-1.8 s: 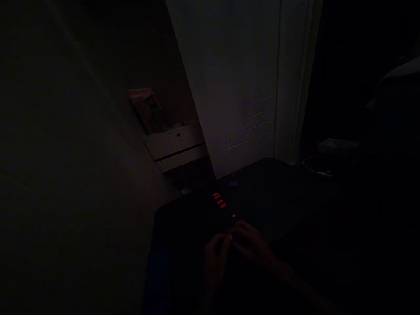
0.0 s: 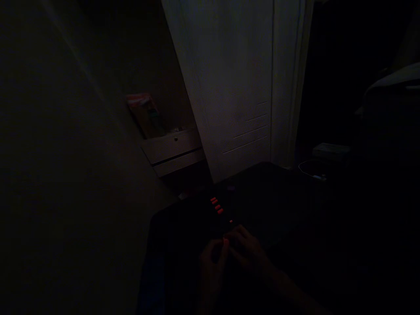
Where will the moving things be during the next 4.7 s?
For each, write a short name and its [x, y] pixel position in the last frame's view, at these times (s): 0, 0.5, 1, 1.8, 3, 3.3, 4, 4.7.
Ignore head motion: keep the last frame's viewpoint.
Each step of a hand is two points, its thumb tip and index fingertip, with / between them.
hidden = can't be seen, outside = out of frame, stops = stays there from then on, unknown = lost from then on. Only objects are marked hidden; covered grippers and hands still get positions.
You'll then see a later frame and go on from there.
left hand: [228, 241]/[229, 246] [228, 242]/[228, 245] [224, 242]/[226, 243] [224, 241]/[225, 244] [225, 244]/[224, 242] [224, 244]/[223, 243] [222, 244]/[221, 242] [225, 243]/[225, 242]

